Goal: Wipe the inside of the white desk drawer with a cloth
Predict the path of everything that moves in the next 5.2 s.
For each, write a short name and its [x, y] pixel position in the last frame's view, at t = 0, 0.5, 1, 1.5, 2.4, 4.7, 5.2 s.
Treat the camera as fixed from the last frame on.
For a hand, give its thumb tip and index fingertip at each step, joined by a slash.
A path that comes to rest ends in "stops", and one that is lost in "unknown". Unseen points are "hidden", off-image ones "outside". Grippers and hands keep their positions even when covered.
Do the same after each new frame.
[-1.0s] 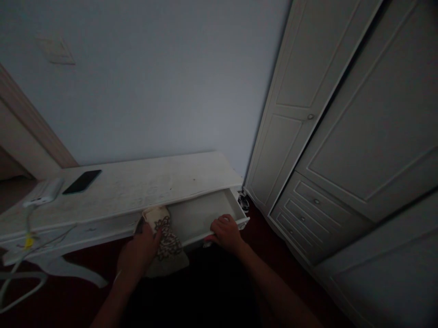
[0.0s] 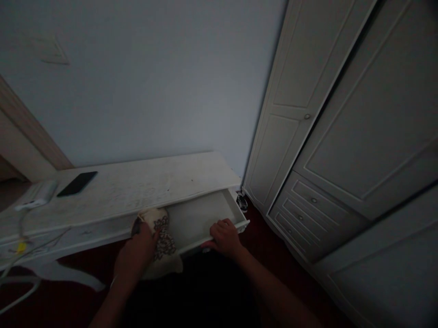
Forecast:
beige patterned cloth: [160, 241] [160, 242] [158, 252] [194, 253] [230, 239] [168, 244] [211, 250]
left hand: [157, 230]/[148, 234] [157, 229]/[149, 233] [153, 241]/[146, 243] [181, 258]/[182, 235] [219, 245]/[218, 232] [158, 266]/[161, 252] [214, 253]/[216, 235]
right hand: [200, 247]/[212, 236] [199, 249]/[212, 237] [197, 250]/[210, 238] [201, 246]/[210, 239] [231, 232]/[230, 229] [227, 238]/[235, 231] [229, 235]/[229, 233]

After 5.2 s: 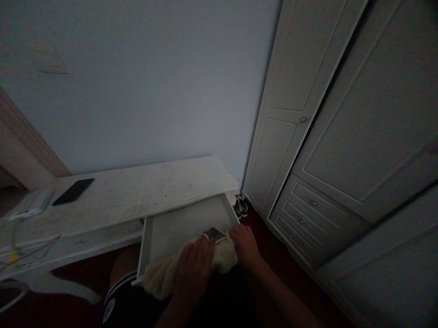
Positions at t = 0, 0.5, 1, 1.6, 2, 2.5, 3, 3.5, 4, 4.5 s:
beige patterned cloth: [209, 257] [161, 272] [187, 261] [188, 255] [194, 253] [209, 245] [189, 253] [190, 253] [226, 233] [226, 219]
left hand: [212, 260]/[214, 241] [199, 258]/[208, 241] [153, 285]/[164, 254] [158, 275]/[165, 272] [158, 274]/[165, 269] [163, 270]/[165, 265] [161, 271]/[164, 264] [160, 272]/[165, 267] [165, 272]/[164, 265] [177, 266]/[179, 259]
right hand: [228, 241]/[228, 239] [218, 250]/[208, 235] [196, 262]/[188, 250] [182, 270]/[188, 250] [199, 258]/[192, 247] [199, 257]/[196, 239] [164, 276]/[167, 252] [187, 273]/[181, 248] [239, 237]/[235, 219] [227, 226]/[225, 212]

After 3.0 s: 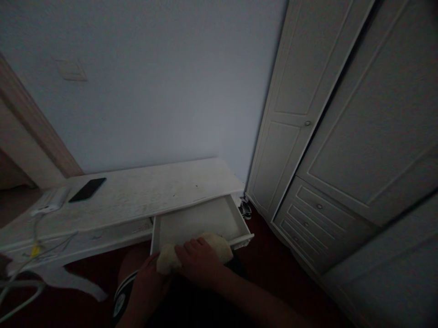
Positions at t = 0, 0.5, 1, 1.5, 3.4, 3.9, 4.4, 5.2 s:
beige patterned cloth: [197, 251] [198, 251] [234, 232] [232, 220] [235, 221] [252, 218] [191, 257] [163, 272]
left hand: [170, 268]/[173, 261] [169, 268]/[174, 264] [174, 269]/[172, 263] [185, 264]/[186, 257] [184, 265]/[187, 256] [182, 265]/[185, 258] [173, 273]/[179, 277] unknown
right hand: [174, 273]/[176, 250] [195, 270]/[189, 246] [246, 236]/[242, 219] [233, 226]/[231, 212] [242, 222]/[239, 216] [260, 223]/[257, 212] [186, 265]/[191, 251] [159, 276]/[164, 263]

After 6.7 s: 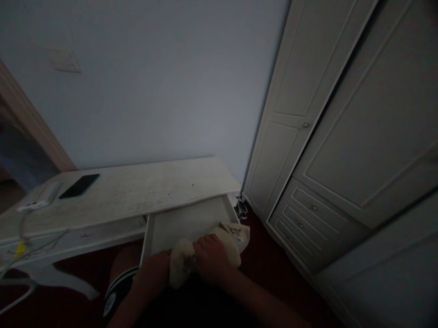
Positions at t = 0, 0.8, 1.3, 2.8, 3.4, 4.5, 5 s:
beige patterned cloth: [209, 250] [213, 225] [197, 223] [208, 228] [183, 226] [225, 221] [219, 206]
left hand: [171, 266]/[177, 261] [179, 265]/[178, 258] [180, 265]/[180, 258] [213, 238]/[225, 223] [176, 233]/[186, 223] [219, 220]/[228, 214] [215, 202]/[219, 200]
right hand: [190, 260]/[194, 250] [220, 224]/[214, 206] [200, 243]/[192, 224] [212, 260]/[216, 248] [211, 257]/[216, 249] [208, 259]/[215, 250] [208, 260]/[216, 252]

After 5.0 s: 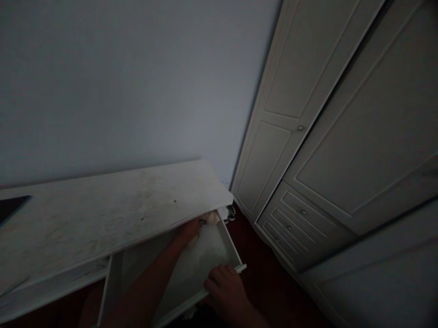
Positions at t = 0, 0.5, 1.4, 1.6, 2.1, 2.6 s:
beige patterned cloth: [207, 221] [195, 236] [167, 271] [186, 270] [189, 252] [158, 244]
white desk drawer: [170, 269] [174, 270] [181, 264] [179, 265] [180, 269] [181, 277]
right hand: [198, 300]/[207, 286] [199, 298]/[207, 283] [198, 295]/[205, 283] [197, 295]/[204, 281] [193, 312]/[208, 282] [196, 321]/[215, 295]

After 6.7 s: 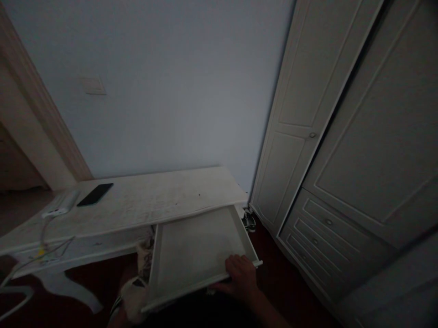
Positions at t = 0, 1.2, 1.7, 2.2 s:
white desk drawer: [201, 251] [199, 243] stops
right hand: [211, 283]/[227, 268] [210, 268]/[229, 258] [210, 265]/[228, 254] [210, 272]/[228, 260]

